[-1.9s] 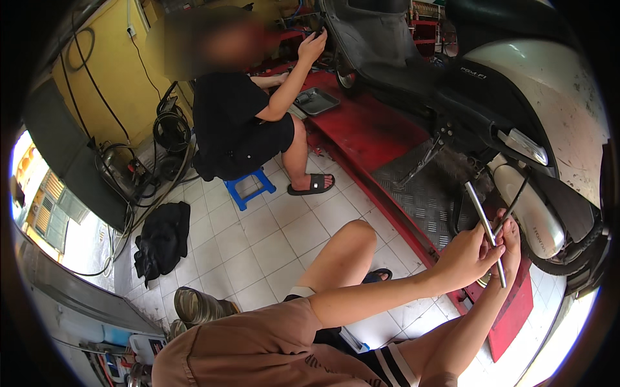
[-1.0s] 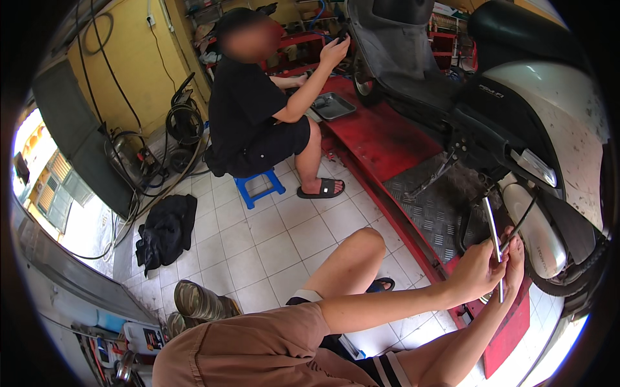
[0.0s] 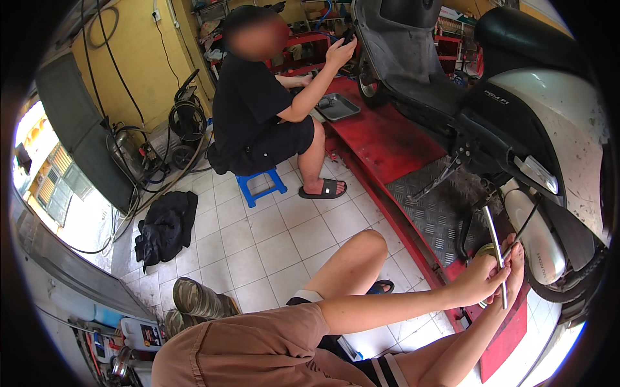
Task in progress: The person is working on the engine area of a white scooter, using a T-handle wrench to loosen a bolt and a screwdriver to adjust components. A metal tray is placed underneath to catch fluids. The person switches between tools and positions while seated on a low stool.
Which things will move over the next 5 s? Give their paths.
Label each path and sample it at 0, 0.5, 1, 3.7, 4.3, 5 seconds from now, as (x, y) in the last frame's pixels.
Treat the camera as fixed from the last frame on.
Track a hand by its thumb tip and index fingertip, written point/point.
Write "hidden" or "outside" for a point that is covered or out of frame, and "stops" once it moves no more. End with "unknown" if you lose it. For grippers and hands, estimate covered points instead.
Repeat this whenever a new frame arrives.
steel T-handle socket wrench: (498, 252) (498, 254) (498, 257) (442, 10) (425, 295) (424, 311)
left hand: (510, 269)/(504, 275) (507, 271)/(505, 272) (503, 277)/(500, 277) outside (395, 318)/(378, 323) (425, 309)/(427, 328)

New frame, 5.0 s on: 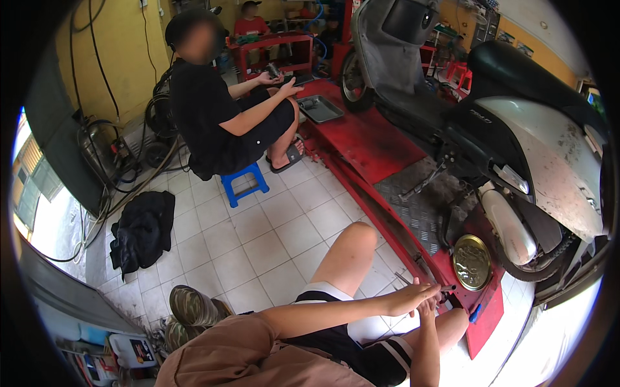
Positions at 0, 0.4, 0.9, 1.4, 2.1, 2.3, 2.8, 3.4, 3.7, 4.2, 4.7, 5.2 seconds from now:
steel T-handle socket wrench: (423, 291) (412, 288) (405, 296) (405, 288) (404, 287) (408, 290) (407, 290) (409, 287) (410, 282) (407, 283) (406, 284) (429, 254)
left hand: (436, 284)/(435, 302) (396, 297)/(397, 288) (393, 298)/(390, 296) (398, 290)/(396, 290) (398, 290)/(396, 289) (396, 292)/(396, 292) (412, 296)/(396, 294) (422, 280)/(401, 280) (419, 274)/(400, 285) (423, 280)/(407, 276) (424, 284)/(416, 278) (434, 258)/(436, 264)
right hand: (415, 282)/(417, 288) (402, 290)/(402, 297) (399, 298)/(404, 302) (407, 286)/(410, 294) (407, 284)/(411, 294) (406, 286)/(408, 294) (405, 285)/(409, 295) (408, 288)/(412, 292) (407, 284)/(412, 289) (408, 284)/(411, 286) (406, 287)/(407, 288) (402, 300)/(403, 308)

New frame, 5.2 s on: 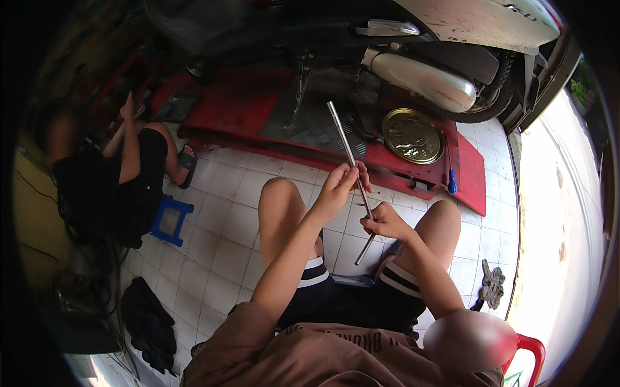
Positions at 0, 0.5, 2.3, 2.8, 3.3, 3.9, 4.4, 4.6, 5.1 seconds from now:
steel T-handle socket wrench: (353, 164) (348, 160) (391, 123) (372, 135) (377, 147) (371, 169) (370, 175) (381, 167) (375, 187)
left hand: (357, 168)/(365, 172) (333, 138)/(345, 145) (341, 77)/(355, 81) (347, 91)/(346, 100) (360, 153)/(350, 141) (342, 172)/(341, 169) (347, 167)/(347, 164) (365, 175)/(358, 169) (355, 187)/(354, 182)
right hand: (362, 224)/(371, 230) (377, 204)/(385, 205) (438, 159)/(444, 184) (403, 174)/(415, 191) (411, 169)/(417, 172) (407, 164)/(409, 168) (391, 199)/(400, 194) (411, 166)/(414, 165) (402, 199)/(405, 192)

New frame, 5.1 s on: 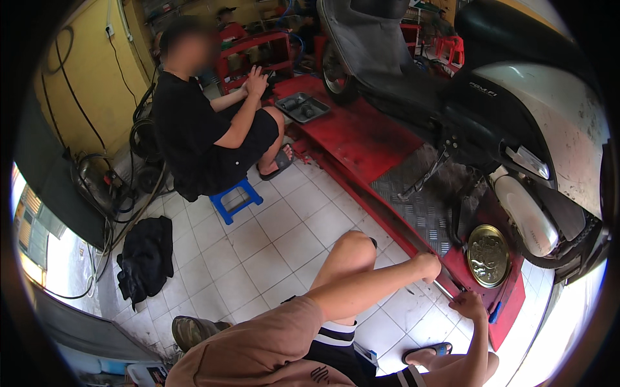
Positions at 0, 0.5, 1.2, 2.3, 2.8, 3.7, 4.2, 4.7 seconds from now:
steel T-handle socket wrench: (437, 284) (443, 272) (450, 270) (415, 275) (430, 272) (417, 268) (414, 299) (422, 282)
left hand: (423, 277)/(424, 272) (429, 260)/(431, 257) (441, 269)/(440, 261) (417, 288)/(413, 278) (429, 282)/(429, 278) (401, 271)/(394, 264) (415, 297)/(402, 303) (429, 289)/(426, 284)
right hand: (451, 305)/(456, 300) (469, 290)/(469, 287) (475, 287)/(475, 285) (427, 296)/(434, 294) (437, 298)/(442, 297) (447, 280)/(452, 281) (416, 314)/(422, 313) (425, 299)/(429, 296)

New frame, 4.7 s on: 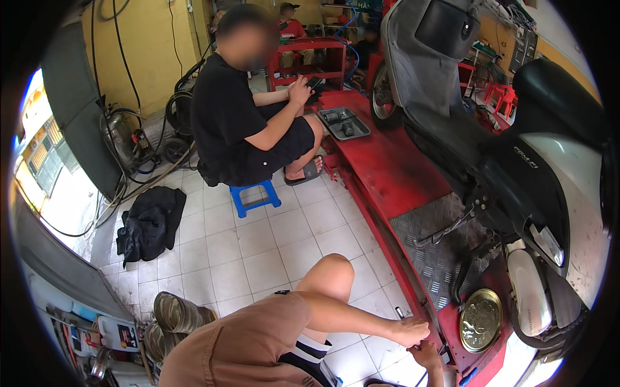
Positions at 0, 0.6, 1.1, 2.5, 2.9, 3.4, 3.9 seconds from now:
steel T-handle socket wrench: (411, 332) (417, 330) (426, 328) (419, 330) (413, 335) (415, 336) (419, 334)
left hand: (415, 341)/(414, 335) (415, 328)/(408, 326) (424, 331)/(425, 325) (422, 329)/(421, 328) (410, 337)/(411, 334) (411, 337)/(413, 332) (417, 334)/(416, 332)
right hand: (408, 348)/(412, 347) (429, 346)/(434, 346) (444, 346)/(451, 345) (420, 345)/(426, 349) stops

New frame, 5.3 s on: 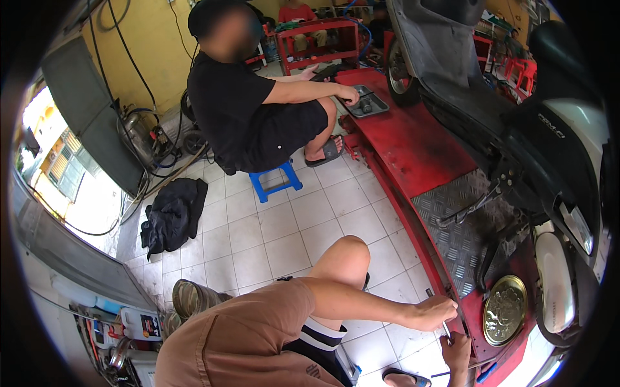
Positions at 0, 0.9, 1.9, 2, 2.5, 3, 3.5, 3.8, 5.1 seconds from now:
steel T-handle socket wrench: (443, 322) (438, 326) (449, 293) (445, 304) (419, 333) (428, 323) (467, 304) (480, 300) hidden
left hand: (438, 324)/(440, 319) (439, 328)/(433, 321) (432, 288)/(435, 273) (424, 296)/(424, 283) (430, 338)/(424, 342) (427, 335)/(431, 326) (467, 265)/(467, 268) (474, 302)/(477, 305) (338, 353)/(333, 339)
right hand: (444, 339)/(450, 343) (444, 340)/(449, 342) (466, 336)/(470, 341) (466, 338)/(469, 342) (456, 337)/(460, 336) (444, 345)/(449, 343) (448, 327)/(441, 337) (471, 320)/(458, 340) unknown

